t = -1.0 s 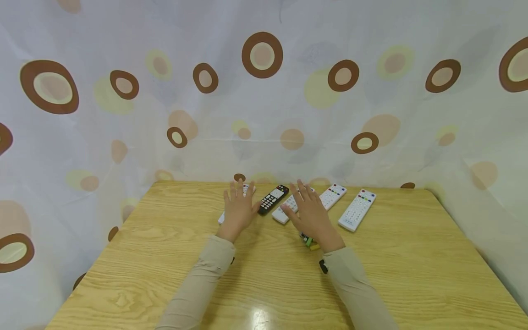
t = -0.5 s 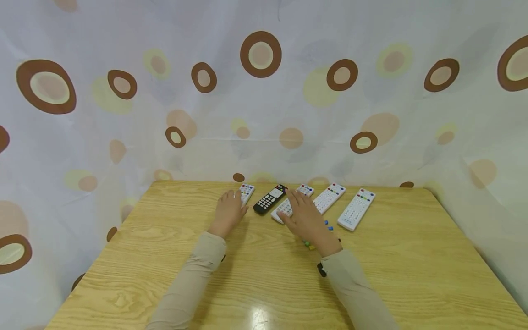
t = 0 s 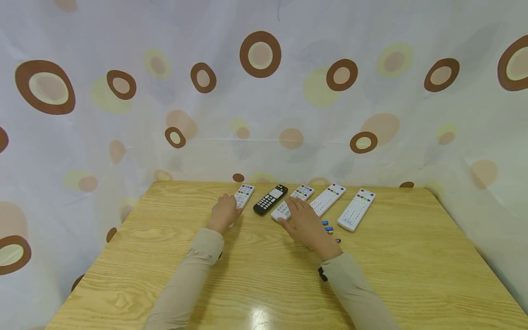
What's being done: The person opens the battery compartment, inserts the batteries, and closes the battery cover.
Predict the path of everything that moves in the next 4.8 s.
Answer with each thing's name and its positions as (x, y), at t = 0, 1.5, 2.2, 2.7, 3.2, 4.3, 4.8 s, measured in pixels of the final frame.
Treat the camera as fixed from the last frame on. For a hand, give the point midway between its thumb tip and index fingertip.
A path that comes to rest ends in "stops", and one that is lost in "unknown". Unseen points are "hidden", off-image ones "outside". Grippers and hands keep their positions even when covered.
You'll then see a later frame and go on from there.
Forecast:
white remote control: (238, 203) (238, 206) (240, 201) (246, 196) (255, 197) (263, 203) (264, 208)
left hand: (245, 204) (245, 206) (248, 205) (253, 199) (259, 197) (264, 200) (264, 203)
right hand: (288, 207) (283, 210) (283, 210) (284, 208) (280, 207) (276, 208) (274, 214)

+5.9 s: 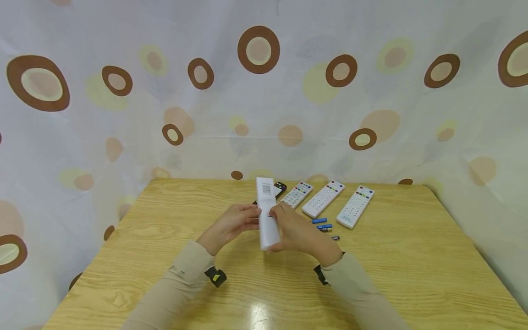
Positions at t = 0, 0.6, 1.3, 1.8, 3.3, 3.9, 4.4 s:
white remote control: (267, 213) (267, 211) (269, 209) (270, 211) (264, 209) (260, 209) (256, 211)
white battery cover: (271, 229) (271, 229) (272, 228) (272, 230) (274, 223) (283, 226) (291, 245)
left hand: (269, 209) (270, 206) (271, 205) (273, 206) (266, 204) (260, 204) (257, 205)
right hand: (275, 230) (275, 230) (275, 230) (275, 229) (276, 217) (289, 220) (300, 238)

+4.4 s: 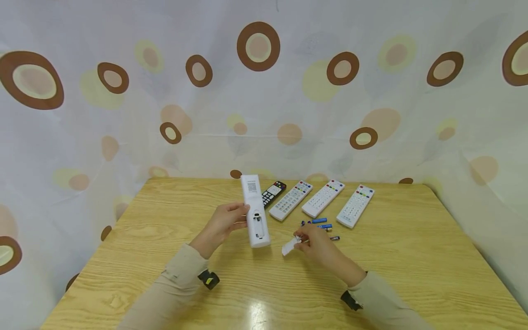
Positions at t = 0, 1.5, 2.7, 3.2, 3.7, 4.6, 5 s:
white remote control: (256, 211) (257, 212) (258, 215) (258, 215) (260, 215) (262, 214) (267, 217)
white battery cover: (290, 246) (288, 257) stops
blue battery: (325, 226) (325, 226) (325, 226) (323, 226) (324, 223) (287, 221) (270, 229)
left hand: (256, 205) (258, 208) (259, 209) (259, 209) (260, 210) (262, 209) (267, 211)
right hand: (300, 238) (300, 256) (330, 225) (330, 223) (329, 223) (296, 216) (279, 222)

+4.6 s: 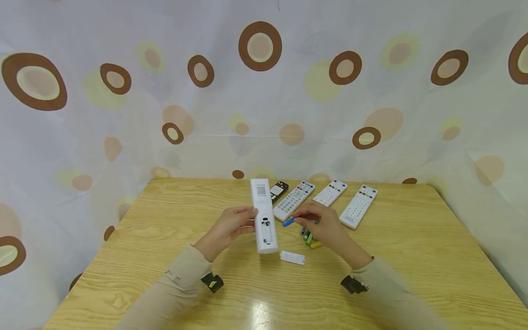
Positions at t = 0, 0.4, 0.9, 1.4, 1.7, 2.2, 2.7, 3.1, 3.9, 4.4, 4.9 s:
blue battery: (289, 222) (273, 230) (272, 235) (270, 235) (269, 236) (268, 238) (266, 237) (267, 237) (269, 235) stops
blue battery: (322, 221) (322, 221) (322, 221) (322, 221) (322, 221) (322, 221) (321, 221) (320, 221) (320, 215) (296, 218) (278, 236)
right hand: (299, 217) (281, 222) (275, 228) (273, 239) (274, 239) (283, 231) (324, 220) (324, 220) (321, 213) (297, 217) (285, 233)

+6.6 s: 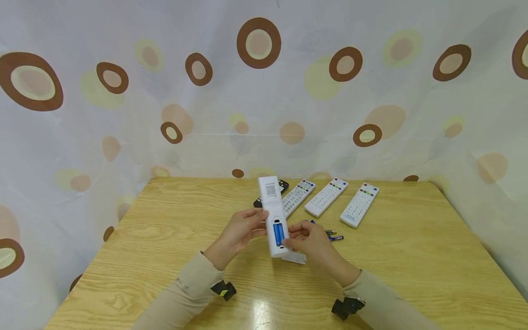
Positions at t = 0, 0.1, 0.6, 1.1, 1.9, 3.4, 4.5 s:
white battery cover: (295, 258) (295, 258) (295, 258) (295, 258) (294, 256) (287, 221) (282, 239)
right hand: (291, 234) (291, 234) (295, 233) (286, 225) (299, 250) (296, 213) (285, 223)

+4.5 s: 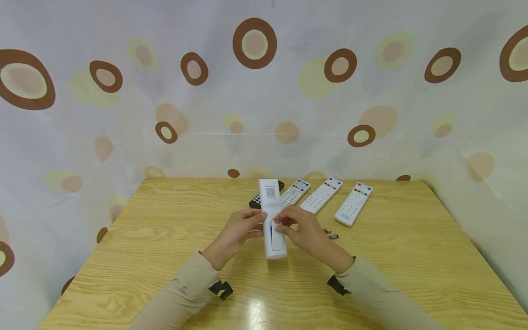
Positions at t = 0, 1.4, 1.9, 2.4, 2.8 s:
white remote control: (273, 218) (272, 213) (268, 209) (271, 209) (265, 209)
left hand: (273, 212) (276, 209) (274, 209) (269, 204) (263, 206)
right hand: (281, 223) (279, 216) (277, 215) (277, 209) (276, 207)

